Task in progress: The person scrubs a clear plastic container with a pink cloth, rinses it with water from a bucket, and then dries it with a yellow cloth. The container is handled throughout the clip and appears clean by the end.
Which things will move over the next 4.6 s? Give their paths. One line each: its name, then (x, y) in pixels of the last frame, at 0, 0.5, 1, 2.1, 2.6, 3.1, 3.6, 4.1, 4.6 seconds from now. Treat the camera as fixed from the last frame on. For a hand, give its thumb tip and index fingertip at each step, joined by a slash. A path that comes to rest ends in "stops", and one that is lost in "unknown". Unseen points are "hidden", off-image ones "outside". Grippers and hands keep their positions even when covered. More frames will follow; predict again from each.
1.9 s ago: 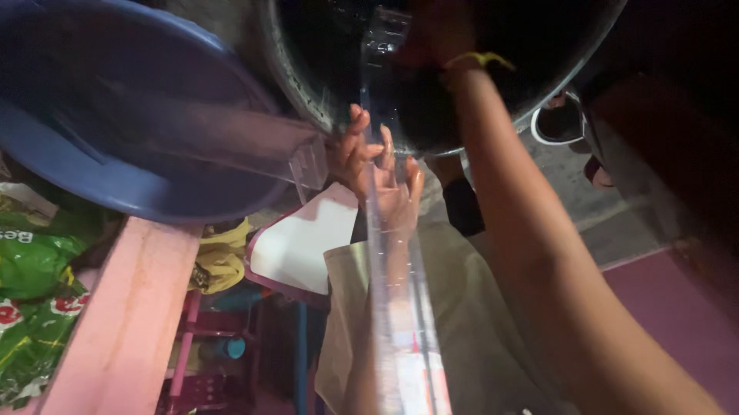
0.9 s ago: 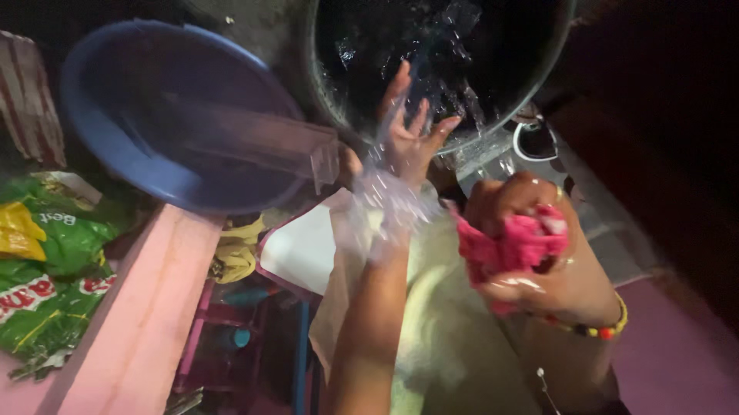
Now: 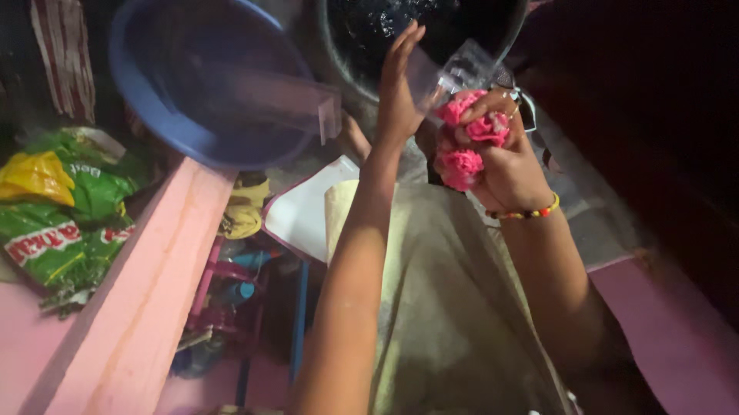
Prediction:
clear plastic fridge door shelf: (439, 71) (449, 63) (457, 63) (359, 76) stops
pink cloth: (471, 136) (454, 129) (443, 133) (454, 109) (472, 83) (469, 105) (475, 101) (476, 115) (483, 109)
left hand: (445, 89)/(417, 34) (450, 79)/(420, 30) (450, 76)/(413, 21) (425, 104)/(442, 97) (452, 107)/(443, 83) (403, 114)/(384, 108) (412, 125)/(422, 107) (483, 179)/(446, 104) (422, 109)/(428, 93)
right hand: (466, 147)/(473, 122) (455, 89)/(439, 119) (420, 110)/(412, 120) (497, 51)/(481, 82) (537, 68)/(503, 59) (575, 75)/(567, 56) (517, 108)/(552, 95) (488, 130)/(510, 103) (566, 119)/(596, 96)

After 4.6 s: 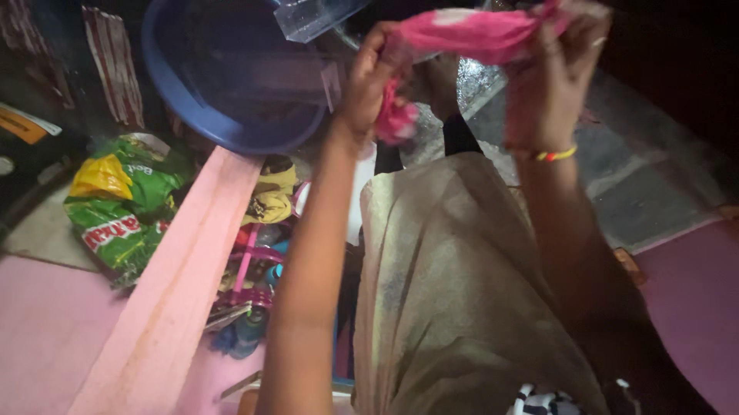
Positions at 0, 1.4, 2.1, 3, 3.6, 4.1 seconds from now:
pink cloth: (462, 37) (458, 81) (456, 93) (504, 32) (459, 127) (452, 47)
left hand: (400, 43)/(409, 31) (448, 103)/(461, 112) (436, 108)/(446, 92) (464, 51)/(477, 17) (472, 172)/(452, 85) outside
right hand: (547, 34)/(579, 6) (502, 72)/(523, 40) (465, 134)/(479, 90) (521, 82)/(526, 36) (482, 76)/(460, 97) (430, 55)/(435, 71)

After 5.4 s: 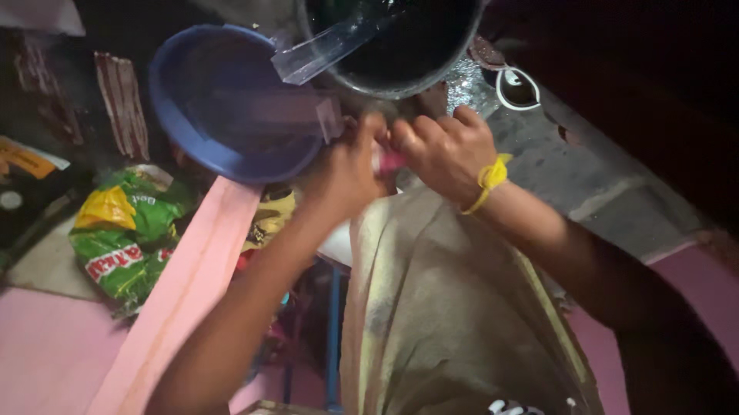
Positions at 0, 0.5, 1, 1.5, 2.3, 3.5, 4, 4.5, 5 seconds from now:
clear plastic fridge door shelf: (333, 44) (333, 44) (333, 44) (333, 44) (321, 37) (296, 203) outside hidden hidden
pink cloth: (390, 160) (384, 134) (360, 101) (368, 119) (372, 128) (420, 149) outside (281, 394) outside
left hand: (392, 168)/(381, 107) (401, 98)/(388, 86) (369, 136)/(353, 119) (352, 141)/(343, 122) (330, 69)/(280, 27) (366, 231)/(349, 219) outside outside unknown
right hand: (395, 137)/(405, 132) (382, 144)/(386, 155) (429, 98)/(446, 72) (380, 126)/(382, 106) (400, 169)/(405, 152) (422, 163)/(423, 143) outside outside outside

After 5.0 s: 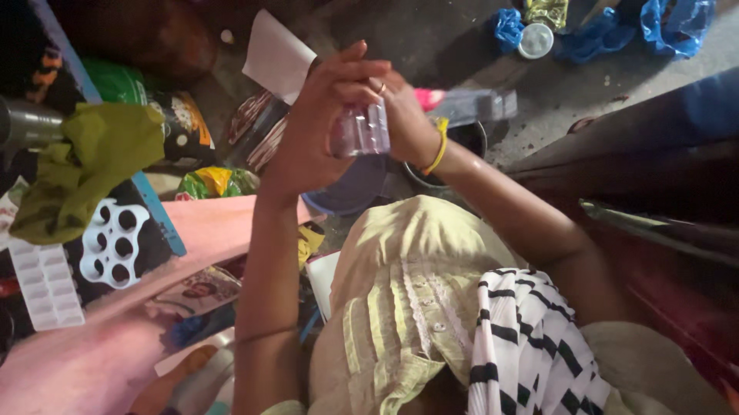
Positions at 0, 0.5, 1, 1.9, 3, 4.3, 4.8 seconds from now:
clear plastic fridge door shelf: (416, 115) (339, 79) (285, 49) (318, 35) (377, 83) (414, 92) (372, 15)
pink cloth: (425, 99) (368, 79) (383, 81) outside (398, 56) (452, 101) (455, 90)
left hand: (371, 133)/(369, 98) (328, 51)/(328, 37) (301, 95)/(274, 54) (359, 93)/(365, 76) (394, 137)/(399, 119) (401, 143)/(408, 132) (369, 80)/(390, 71)
right hand: (355, 119)/(348, 87) (370, 84)/(375, 66) (373, 104)/(370, 87) (356, 60)/outside (386, 118)/(375, 102) (505, 3)/(488, 7) (371, 121)/(381, 90)

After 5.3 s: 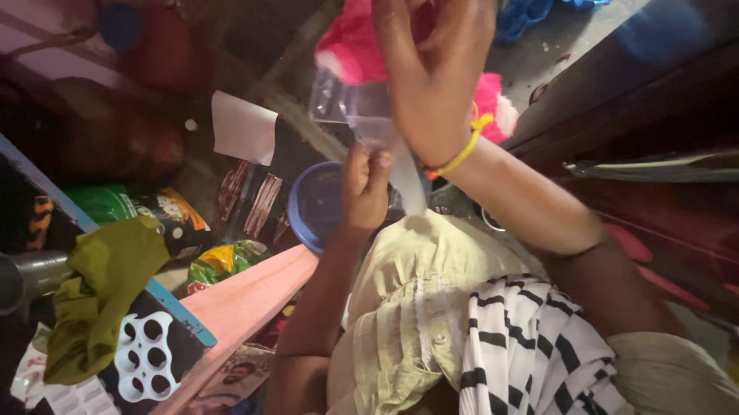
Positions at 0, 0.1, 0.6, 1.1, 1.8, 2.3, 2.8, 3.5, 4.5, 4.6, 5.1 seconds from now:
clear plastic fridge door shelf: (375, 127) (339, 105) (348, 116) (303, 104) (355, 140) (377, 151) (364, 147) (346, 130) (329, 157) (335, 156) (313, 167)
pink cloth: (369, 48) (454, 104) (415, 147) (354, 118) (398, 150) (374, 173) (309, 138) (368, 150) (332, 152) (327, 151) (386, 164)
left hand: (380, 155)/(382, 141) (369, 149)/(369, 133) (313, 141)/(322, 113) (329, 156)/(315, 132) (314, 162)/(255, 111) (297, 212)/(293, 139) (304, 203)/(288, 119) (354, 160)/(334, 132) (307, 190)/(303, 115) (312, 186)/(313, 124) (221, 201)/(257, 120)
right hand: (361, 44)/outside (341, 76)/(351, 42) (418, 200)/(401, 190) (349, 155)/(349, 88) (398, 163)/(395, 149) (374, 191)/(355, 172) (365, 169)/(348, 136) (378, 154)/(374, 131) (316, 157)/(327, 120) (312, 156)/(317, 129) (382, 154)/(395, 148)

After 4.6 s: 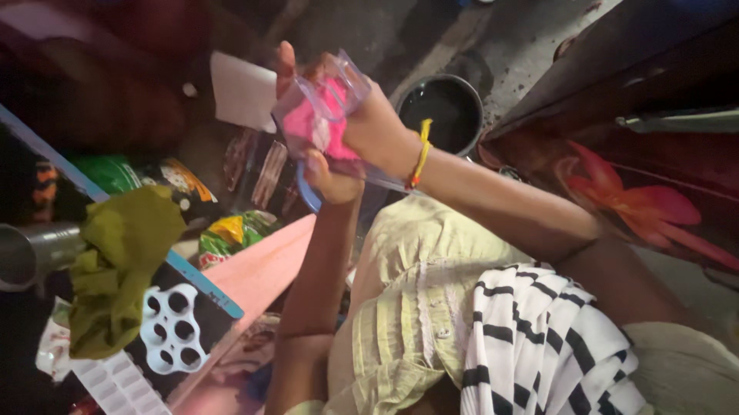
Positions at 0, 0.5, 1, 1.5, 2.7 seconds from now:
clear plastic fridge door shelf: (333, 124) (309, 137) (321, 138) (334, 151) (366, 174)
pink cloth: (323, 119) (387, 132) (410, 158) (377, 112) (426, 171)
left hand: (308, 159)/(306, 89) (210, 178)/(243, 85) (217, 164)/(267, 68) (249, 151)/(308, 76) (274, 100)/(333, 91)
right hand: (307, 125)/(311, 94) (384, 121)/(397, 114) (398, 165)/(398, 134) (362, 132)/(399, 80) (448, 205)/(432, 169)

